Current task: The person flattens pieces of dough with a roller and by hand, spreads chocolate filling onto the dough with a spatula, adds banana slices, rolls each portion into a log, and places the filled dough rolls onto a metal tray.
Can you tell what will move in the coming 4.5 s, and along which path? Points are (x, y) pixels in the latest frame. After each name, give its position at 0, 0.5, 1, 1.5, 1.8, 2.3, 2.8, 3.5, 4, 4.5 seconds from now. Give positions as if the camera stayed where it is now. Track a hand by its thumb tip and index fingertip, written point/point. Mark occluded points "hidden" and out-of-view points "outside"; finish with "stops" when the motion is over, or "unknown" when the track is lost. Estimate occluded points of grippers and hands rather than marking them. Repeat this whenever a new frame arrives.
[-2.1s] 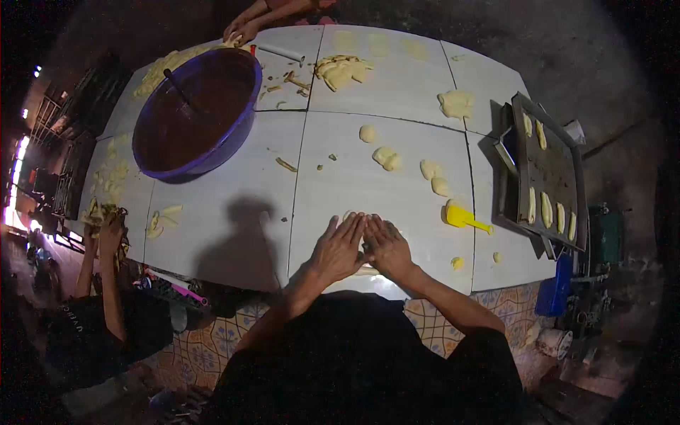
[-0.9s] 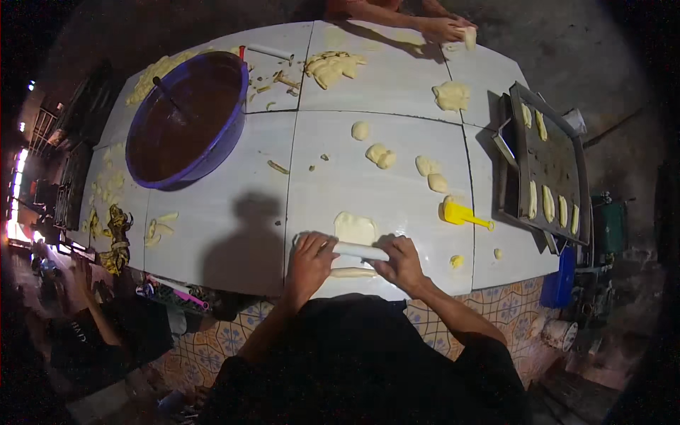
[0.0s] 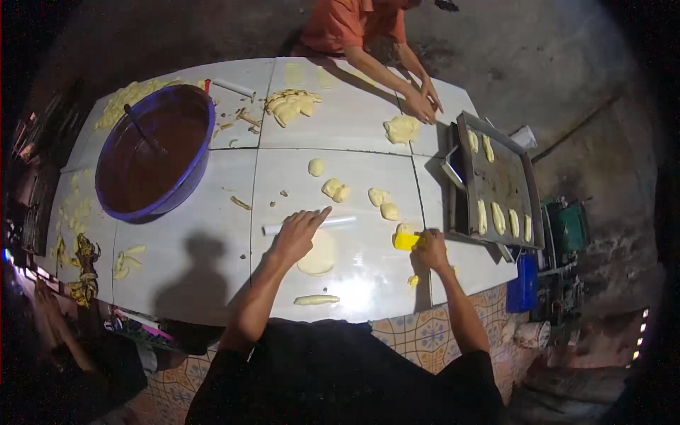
white rolling pin: (309, 225) (226, 296) (227, 298) (220, 294) stops
yellow spatula: (410, 242) (241, 165) (188, 174) (295, 230) (327, 259) (395, 253) (409, 250) stops
banana slice: (241, 203) (241, 203) (241, 203) (241, 203) (241, 203) (241, 203) (243, 204) (314, 253) hidden hidden
left hand: (307, 232)/(325, 206) (242, 302)/(232, 283) (240, 298)/(231, 290) (231, 298)/(226, 284) (236, 298)/(228, 282) (240, 296)/(227, 279) (244, 294)/(232, 276) (289, 269)/(288, 254) (309, 246)/(310, 240) (307, 251)/(304, 241)
right hand: (418, 246)/(420, 233) (276, 166)/(271, 160) (198, 171)/(196, 169) (328, 227)/(309, 225) (339, 276)/(332, 260) (402, 266)/(398, 253) (258, 212)/(256, 203) (323, 257)/(315, 248) (331, 250)/(328, 245) (332, 249)/(333, 238)

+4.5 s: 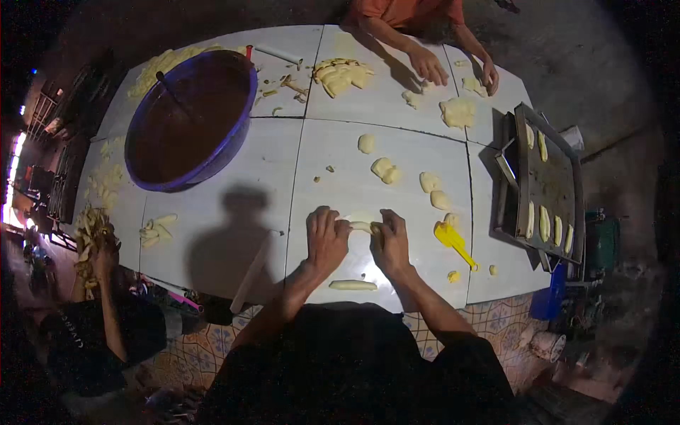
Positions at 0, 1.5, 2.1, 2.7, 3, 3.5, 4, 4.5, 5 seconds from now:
pale dough piece: (360, 226) (342, 277) (528, 214) (534, 168) stops
rolled dough log: (353, 285) (342, 285) (525, 213) (531, 169) stops
pale dough ball: (381, 167) (381, 167) (381, 167) (381, 167) (381, 167) (381, 167) (381, 167) (386, 171) (380, 256)
pale dough ball: (390, 175) (390, 175) (390, 175) (390, 175) (390, 175) (390, 175) (390, 175) (396, 178) (391, 252)
left hand: (346, 231)/(344, 220) (331, 279)/(323, 259) (346, 262)/(344, 248) (347, 269)/(345, 252) (360, 268)/(355, 253) (333, 279)/(330, 268) (327, 278)/(328, 266) (335, 263)/(337, 252) (368, 259)/(364, 231)
right hand: (373, 232)/(375, 219) (359, 286)/(358, 263) (523, 220)/(518, 211) (518, 202)/(517, 194) (468, 246)/(465, 238) (347, 257)/(352, 226) (345, 278)/(342, 248) (388, 179)/(396, 167) (403, 239)/(401, 236)

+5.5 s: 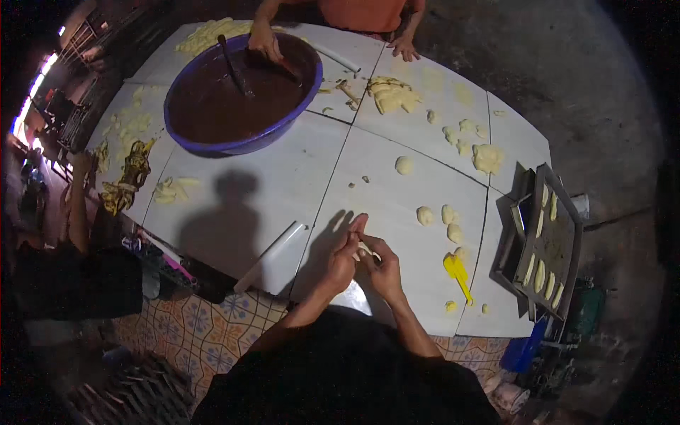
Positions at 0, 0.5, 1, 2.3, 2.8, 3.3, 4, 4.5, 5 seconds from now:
white rolling pin: (268, 256) (268, 256) (268, 256) (374, 232) (376, 223) (282, 265) (272, 268) (269, 257) (268, 260)
yellow spatula: (458, 273) (458, 273) (458, 273) (458, 273) (452, 265) (371, 148) (266, 124) (396, 263) (389, 271)
pale dough ball: (363, 252) (378, 260) stops
left hand: (352, 231)/(354, 213) (362, 257)/(364, 242) (373, 287)/(371, 248) (360, 193)/(355, 169) (362, 230)/(380, 209) (282, 275)/(276, 250) (284, 276)/(275, 260) (274, 269)/(268, 253) (275, 262)/(271, 244)
right hand: (365, 246)/(365, 235) (393, 264)/(398, 251) (383, 278)/(387, 258) (395, 223)/(397, 211) (456, 270)/(462, 263) (378, 154)/(375, 145) (275, 122)/(270, 122) (413, 274)/(393, 257) (394, 292)/(395, 274)

